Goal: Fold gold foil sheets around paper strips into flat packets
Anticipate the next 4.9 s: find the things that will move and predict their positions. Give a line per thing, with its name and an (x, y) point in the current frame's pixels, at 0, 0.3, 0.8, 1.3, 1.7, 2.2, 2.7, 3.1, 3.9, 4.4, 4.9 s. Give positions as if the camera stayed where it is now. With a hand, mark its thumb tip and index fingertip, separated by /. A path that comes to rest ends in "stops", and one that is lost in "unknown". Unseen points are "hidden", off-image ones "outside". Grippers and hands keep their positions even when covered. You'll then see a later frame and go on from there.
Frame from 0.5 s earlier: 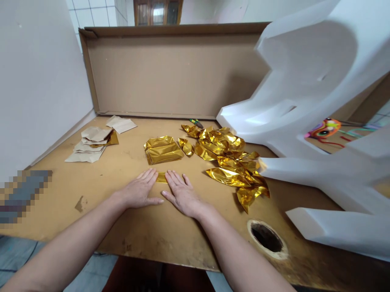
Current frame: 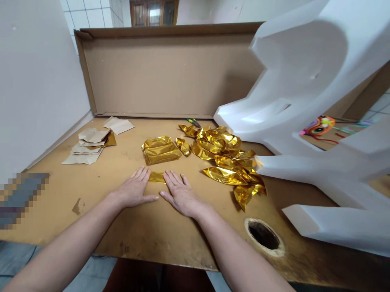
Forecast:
left hand: (160, 198)/(150, 171) (162, 200)/(159, 175) unknown
right hand: (158, 191)/(162, 174) (158, 191)/(162, 173) (153, 189)/(155, 172) (163, 189)/(164, 174) (165, 186)/(164, 174) (168, 184)/(163, 174) (170, 183)/(163, 177) (168, 185)/(163, 178) (170, 177)/(168, 183) (169, 173)/(166, 178) (161, 176)/(159, 172)

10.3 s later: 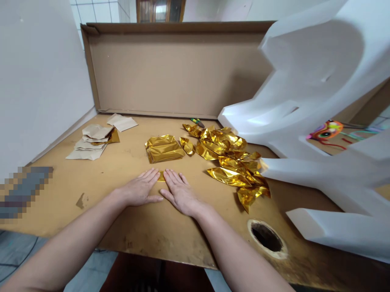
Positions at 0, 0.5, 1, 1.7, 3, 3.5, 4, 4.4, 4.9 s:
left hand: (163, 199)/(161, 175) (159, 195)/(157, 174) (152, 182)/(157, 174) (151, 173)/(153, 176) (151, 171)/(153, 173) (153, 173)/(152, 178) (153, 174)/(150, 178) (153, 173)/(152, 176) (154, 174)/(153, 176)
right hand: (158, 189)/(161, 172) (167, 187)/(166, 174) (176, 180)/(171, 183) (173, 180)/(169, 179) (176, 174)/(170, 174) (175, 179)/(168, 178) (172, 178)/(168, 181) (172, 177)/(169, 182) (171, 177)/(166, 179)

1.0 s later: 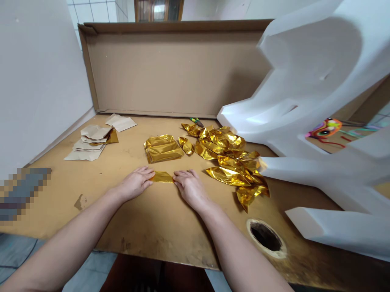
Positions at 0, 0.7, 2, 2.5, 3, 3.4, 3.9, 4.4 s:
left hand: (151, 182)/(155, 174) (149, 173)/(152, 176) (150, 171)/(152, 173) (151, 173)/(150, 178) stops
right hand: (175, 179)/(170, 182) (172, 180)/(168, 179) (174, 174)/(169, 174) (173, 178)/(167, 178) (171, 178)/(167, 181) (171, 177)/(168, 181) (170, 177)/(164, 179) (171, 177)/(167, 182)

